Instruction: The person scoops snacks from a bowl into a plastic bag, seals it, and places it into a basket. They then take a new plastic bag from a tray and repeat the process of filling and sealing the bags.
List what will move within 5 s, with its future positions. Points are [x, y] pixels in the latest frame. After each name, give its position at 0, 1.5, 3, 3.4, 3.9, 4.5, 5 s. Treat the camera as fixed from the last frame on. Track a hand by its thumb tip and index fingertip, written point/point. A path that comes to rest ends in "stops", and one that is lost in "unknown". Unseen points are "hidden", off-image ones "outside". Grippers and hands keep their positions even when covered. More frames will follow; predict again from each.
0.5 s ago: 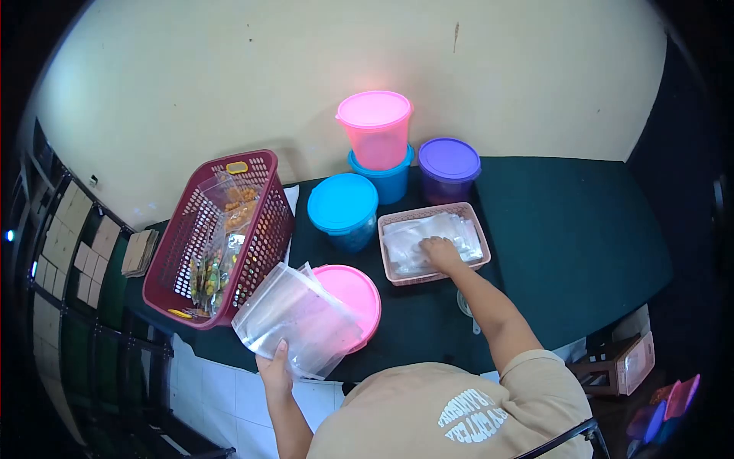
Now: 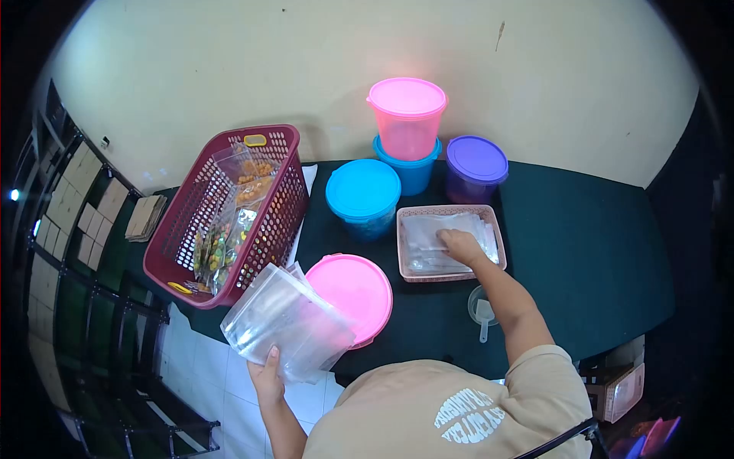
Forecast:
bunch of large clear plastic bags: [287, 322] [594, 329] hidden hidden hidden hidden hidden
small clear plastic bag: hidden hidden hidden [458, 244] [382, 310] [401, 319] [477, 239]
left hand: [275, 349]/[260, 332] [457, 248]/[453, 251] [372, 359]/[379, 336] [390, 351]/[399, 328] [367, 326]/[374, 301] [357, 323]/[362, 305] [360, 329]/[351, 299]
right hand: [446, 251]/[441, 236] [604, 351]/[608, 338] [446, 252]/[447, 248] [443, 265]/[449, 263] [387, 377]/[381, 358] [456, 317]/[449, 312] [494, 249]/[488, 245]

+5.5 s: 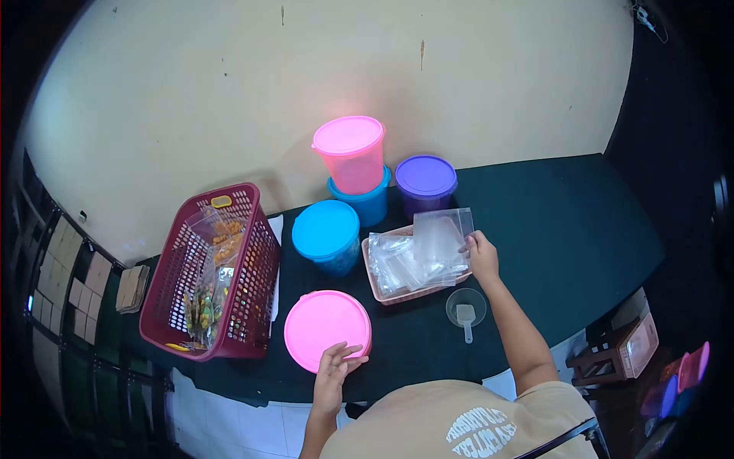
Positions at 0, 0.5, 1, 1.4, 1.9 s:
small clear plastic bag: [443, 241] [419, 336] [408, 340] [403, 369] [346, 367]
left hand: [346, 363]/[346, 343] [407, 356]/[404, 333] [397, 353]/[394, 353] [416, 397]/[400, 343] [397, 391]/[357, 350]
right hand: [468, 241]/[466, 243] [413, 346]/[419, 345] [423, 347]/[436, 348] [424, 355]/[407, 349] [374, 359]/[365, 349]

